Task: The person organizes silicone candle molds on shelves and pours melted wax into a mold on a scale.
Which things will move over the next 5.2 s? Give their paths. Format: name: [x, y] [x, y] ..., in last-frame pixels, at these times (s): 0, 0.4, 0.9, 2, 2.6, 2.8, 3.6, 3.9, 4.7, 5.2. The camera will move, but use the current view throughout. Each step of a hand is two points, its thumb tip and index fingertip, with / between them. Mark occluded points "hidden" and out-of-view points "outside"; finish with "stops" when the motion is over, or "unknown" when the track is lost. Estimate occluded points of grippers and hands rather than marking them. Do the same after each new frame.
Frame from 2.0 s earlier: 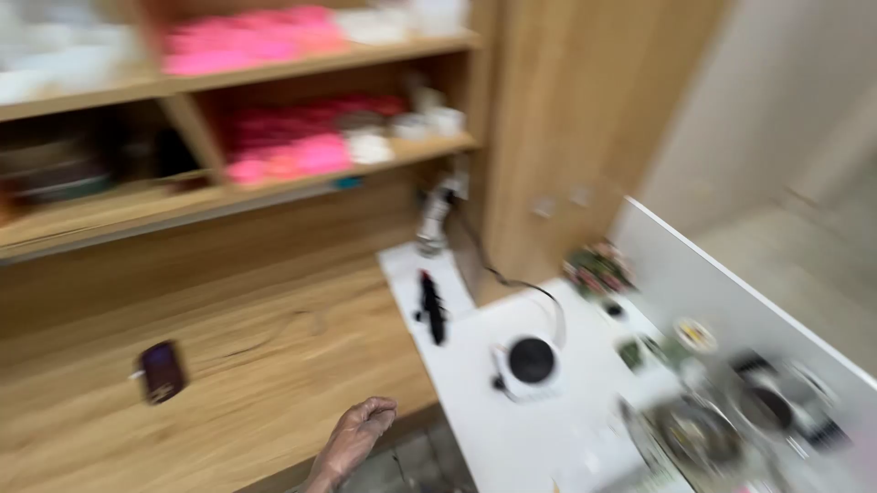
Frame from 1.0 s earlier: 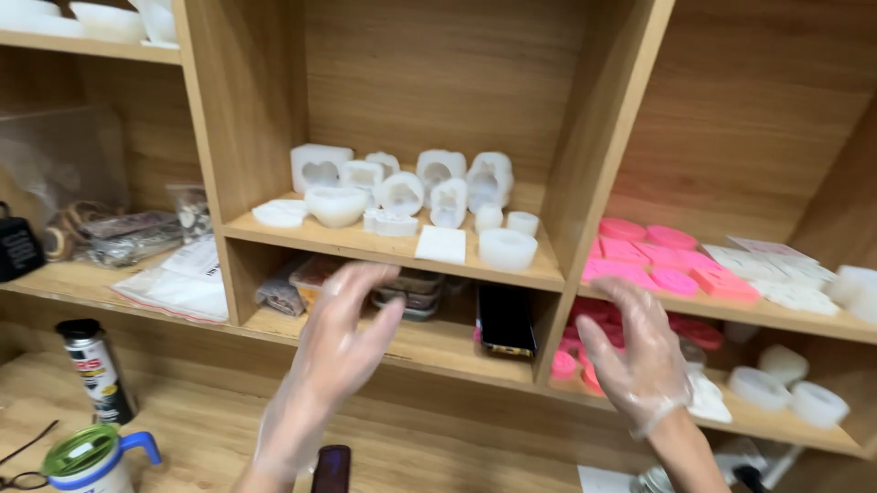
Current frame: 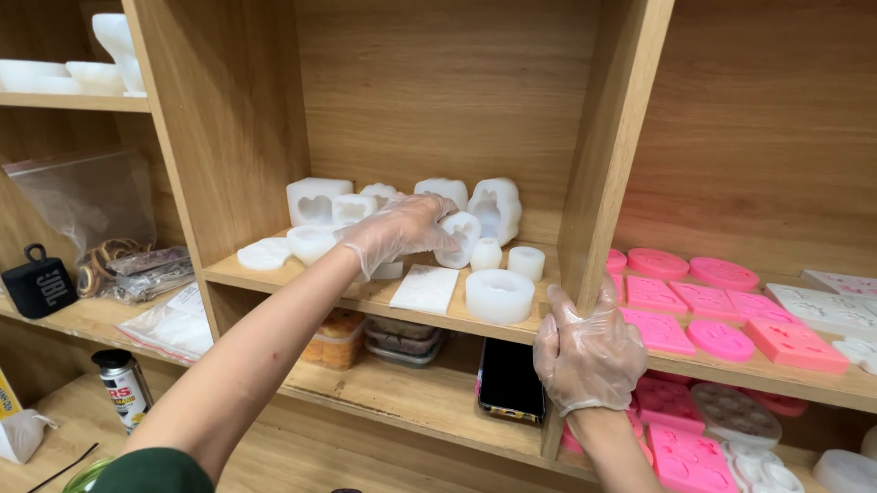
small cylindrical white silicone mold: [526, 263] [526, 263] [526, 263] [544, 214] [542, 214] [522, 247] [522, 266] stops
oblong white silicone figure mold: [459, 240] hidden hidden hidden hidden hidden [441, 244] [454, 241] [448, 240] [490, 241]
left hand: [459, 247]/[456, 219] [455, 260]/[484, 213] [498, 232]/[495, 205] [517, 227]/[554, 187] [521, 229]/[556, 188] [507, 261]/[527, 220] [463, 218]/[457, 202] [463, 214]/[462, 207] [446, 208]/[451, 188] [203, 190]/[221, 177]
right hand: [553, 320]/[554, 292] [551, 319]/[554, 291] [547, 317]/[547, 290] [532, 325]/[533, 290] [536, 319]/[537, 287] [540, 316]/[541, 286] [548, 318]/[547, 289] [555, 319]/[554, 290] [555, 321]/[551, 300] unknown

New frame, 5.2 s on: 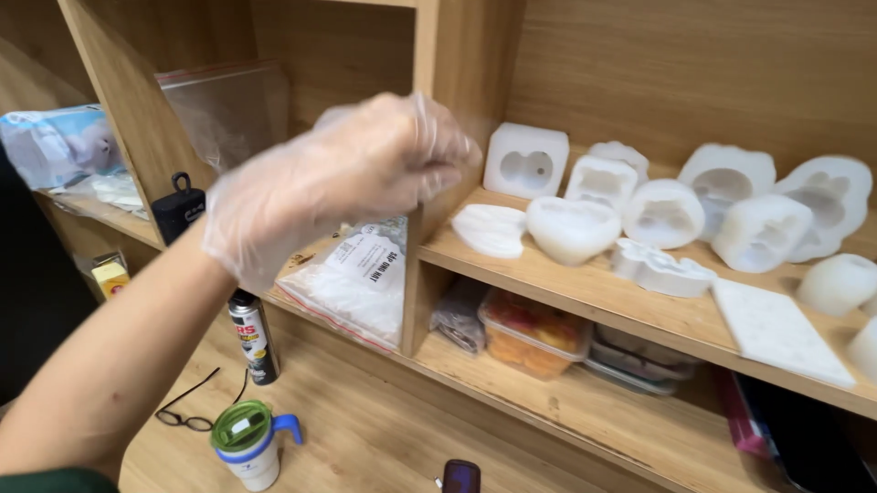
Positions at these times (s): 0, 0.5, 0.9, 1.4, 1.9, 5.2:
heart-shaped white silicone bowl mold: [573, 227] [573, 227] [494, 239] [478, 238] [485, 239] [485, 239]
left hand: [457, 174]/[477, 155] [403, 224]/[413, 209] [399, 295]/[410, 243] [401, 319]/[408, 254] outside outside

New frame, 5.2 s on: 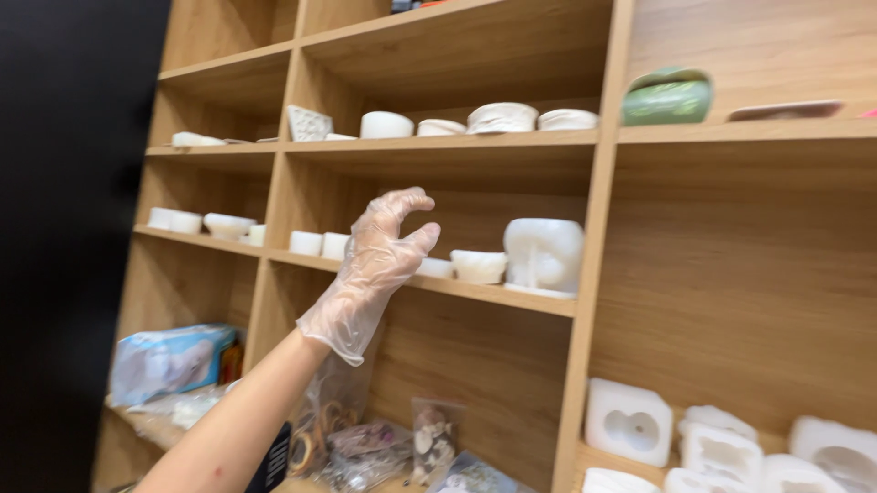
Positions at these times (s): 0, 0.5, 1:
left hand: [436, 232]/[431, 207] [557, 259]/[565, 254] [817, 158]/[810, 110]

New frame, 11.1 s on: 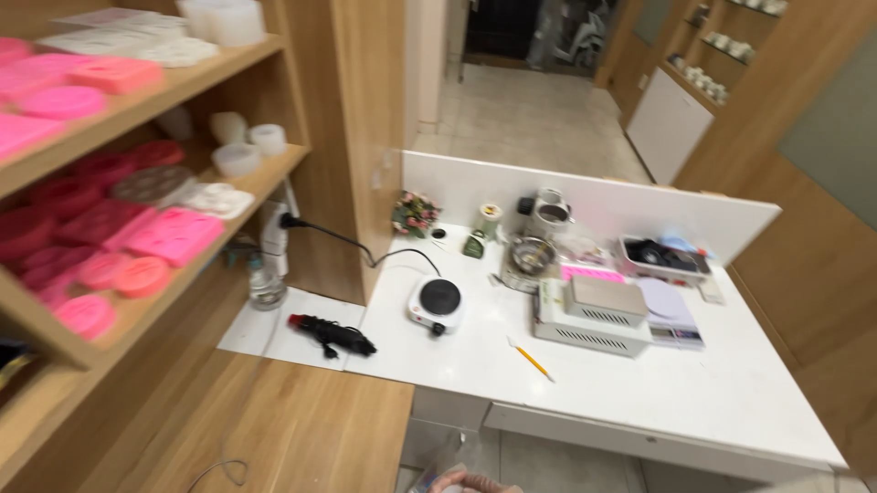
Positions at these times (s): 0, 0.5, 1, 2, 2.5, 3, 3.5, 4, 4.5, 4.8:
small cylindrical white silicone mold: hidden [490, 405] [546, 260] [630, 208] stops
steel wax melting pot with wire handle: [530, 255] [530, 255] [530, 255] [530, 255] [527, 237] [520, 250] [532, 237] [572, 224] [585, 229] [582, 230]
long gold stirring spoon: hidden [529, 235] [529, 235] [529, 235] [529, 235] [528, 242] [542, 223] [573, 234] [590, 235] [602, 245]

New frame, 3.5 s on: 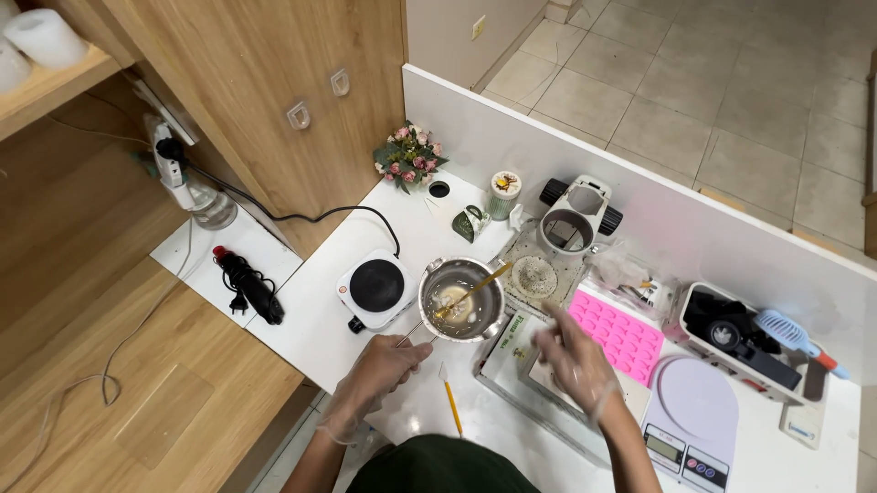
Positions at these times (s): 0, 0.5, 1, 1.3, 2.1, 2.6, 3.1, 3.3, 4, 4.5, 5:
steel wax melting pot with wire handle: [460, 300] [510, 316] [535, 325] [535, 321] [541, 328] [544, 333] [545, 335] [546, 336] [549, 340] [550, 340] [543, 332]
long gold stirring spoon: [474, 290] [524, 318] [541, 334] [555, 356] [567, 363] [565, 376] stops
left hand: [430, 346]/[415, 368] [461, 363]/[437, 381] [482, 362]/[454, 374] [480, 355]/[454, 364] [487, 355]/[459, 360] [492, 358]/[462, 362] stops
right hand: [539, 336]/[546, 308] [571, 304]/[568, 291] [587, 362]/[577, 345] [605, 389]/[594, 372] [613, 401]/[604, 382] [608, 411]/[601, 394] [606, 413]/[599, 396] [606, 414]/[599, 397] [607, 418]/[600, 401] [608, 419]/[602, 401] [616, 416]/[609, 398]

